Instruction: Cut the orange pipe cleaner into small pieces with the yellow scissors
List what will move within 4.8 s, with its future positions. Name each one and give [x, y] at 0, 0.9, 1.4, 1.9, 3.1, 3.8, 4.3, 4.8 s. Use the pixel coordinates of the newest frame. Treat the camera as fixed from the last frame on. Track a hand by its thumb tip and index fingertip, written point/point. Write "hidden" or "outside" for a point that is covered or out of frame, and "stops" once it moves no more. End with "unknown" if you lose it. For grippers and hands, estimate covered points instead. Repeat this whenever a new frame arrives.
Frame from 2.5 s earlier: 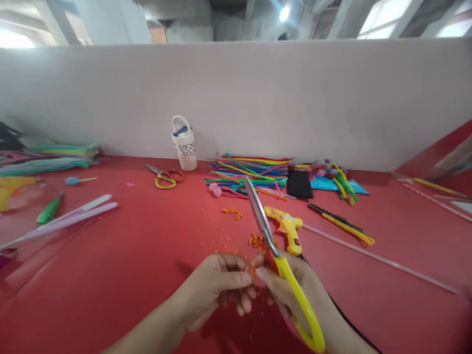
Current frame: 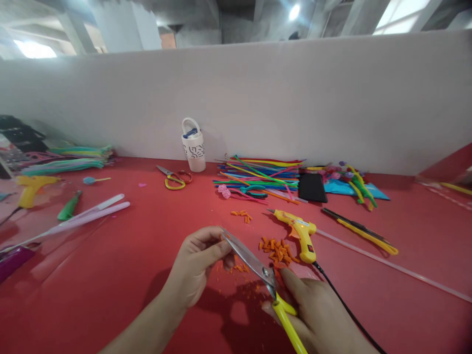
large yellow-handled scissors: [272, 286] [300, 264] [294, 266] [293, 273] [297, 239] [288, 244] [282, 251] [281, 249]
short orange pipe cleaner piece: [226, 239] [262, 282] [273, 294] [267, 290] [245, 214] hidden hidden hidden
short orange pipe cleaner piece: hidden hidden hidden hidden hidden [234, 225] [245, 242] [240, 241]
left hand: [230, 244]/[230, 241] [261, 283]/[260, 288] [272, 294]/[269, 295] [269, 291]/[262, 292] [249, 218]/[245, 214] [229, 225]/[234, 223] [246, 240]/[244, 238] [245, 244]/[239, 241]
right hand: [265, 300]/[287, 306] [272, 274]/[270, 277] [269, 274]/[280, 287] [275, 281]/[284, 291] [296, 249]/[302, 257] [289, 255]/[297, 263] [285, 260]/[295, 268] [274, 267]/[293, 272]

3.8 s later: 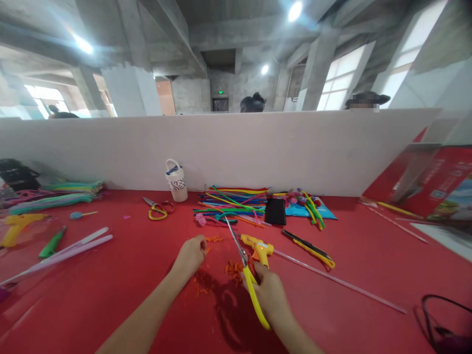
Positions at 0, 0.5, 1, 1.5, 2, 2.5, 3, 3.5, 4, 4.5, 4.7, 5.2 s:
large yellow-handled scissors: [246, 265] [240, 272] [233, 269] [238, 284] [235, 303] [235, 303] [243, 280] [244, 276] [246, 275] [235, 268] [228, 281] [228, 292]
short orange pipe cleaner piece: [206, 252] [209, 267] [201, 265] [196, 259] [195, 265] [196, 264] [183, 250] [188, 251] [192, 248] [197, 245] [195, 252] [195, 253]
left hand: [202, 252]/[207, 250] [208, 264]/[209, 263] [204, 268]/[202, 266] [196, 263]/[195, 266] [195, 270]/[194, 271] [196, 271]/[195, 270] [185, 254]/[184, 254] [189, 253]/[188, 252] [192, 252]/[191, 251] [196, 247]/[195, 248] [195, 254]/[194, 255] [196, 257]/[194, 258]
right hand: [247, 276]/[252, 283] [243, 281]/[249, 287] [225, 286]/[242, 289] [233, 293]/[245, 291] [231, 315]/[244, 307] [231, 317]/[244, 309] [244, 288]/[250, 277] [248, 279]/[252, 269] [251, 279]/[253, 267] [229, 272]/[240, 275] [223, 292]/[239, 291] [225, 301]/[238, 303]

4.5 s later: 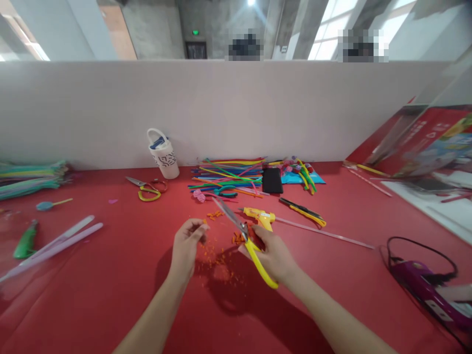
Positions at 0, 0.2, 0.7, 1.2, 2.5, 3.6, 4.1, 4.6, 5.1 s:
large yellow-handled scissors: [247, 241] [241, 252] [240, 260] [238, 263] [238, 264] [243, 249] [242, 254] [238, 263] [236, 265]
short orange pipe cleaner piece: [205, 224] [204, 231] [206, 233] [205, 231] hidden [236, 260] [211, 238] [205, 231] [203, 232]
left hand: [205, 227]/[204, 227] [205, 233]/[204, 234] [208, 238]/[207, 238] [206, 238]/[205, 237] unknown
right hand: [242, 245]/[252, 246] [238, 262]/[252, 258] [238, 268]/[250, 267] [237, 269]/[248, 268] [237, 271]/[247, 271] [236, 258]/[243, 262] [243, 262]/[253, 260] [237, 270]/[247, 264] [235, 273]/[246, 270]

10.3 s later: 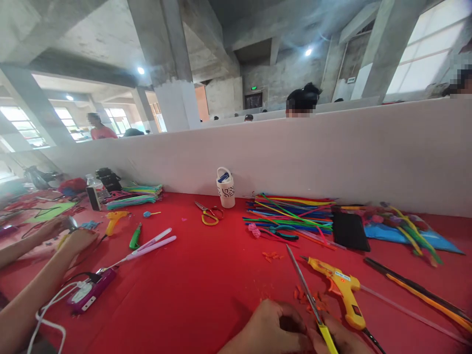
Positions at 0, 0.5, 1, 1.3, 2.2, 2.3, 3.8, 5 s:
large yellow-handled scissors: hidden [321, 319] [304, 322] [304, 326] [304, 329] [304, 328] [319, 328] [332, 319]
short orange pipe cleaner piece: [279, 291] [289, 307] [268, 272] [266, 271] [265, 274] [264, 274] [303, 324] [306, 328]
left hand: [305, 344]/[312, 338] [289, 307]/[291, 308] [271, 278]/[268, 280] [269, 278]/[268, 278] [269, 279]/[267, 277] [268, 280]/[267, 278] [293, 324]/[305, 336] [306, 328]/[304, 334]

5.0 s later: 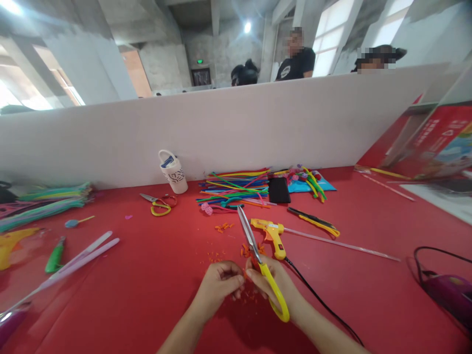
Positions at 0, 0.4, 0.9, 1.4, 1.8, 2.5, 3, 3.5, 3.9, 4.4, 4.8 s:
large yellow-handled scissors: [261, 263] [255, 264] [257, 265] [251, 268] [243, 273] [243, 276] [243, 276] [244, 276] [246, 270] [253, 264] [257, 260]
short orange pipe cleaner piece: [244, 277] [238, 269] [245, 277] [214, 249] [207, 246] [206, 246] [205, 246] [205, 245] [194, 240] [227, 270] [242, 279]
left hand: [244, 277]/[243, 283] [234, 270]/[234, 276] [242, 281]/[245, 283] [217, 252]/[214, 256] [210, 251]/[208, 252] [209, 251]/[208, 253] [210, 251]/[208, 253] [209, 250]/[208, 253] [198, 243]/[198, 244] [224, 259]/[225, 262] [241, 276]/[243, 285]
right hand: [245, 270]/[250, 275] [244, 272]/[252, 274] [246, 273]/[249, 275] [254, 275]/[259, 275] [244, 283]/[252, 278] [243, 288]/[254, 283] [242, 286]/[253, 283] [243, 286]/[253, 283] [247, 279]/[257, 274] unknown

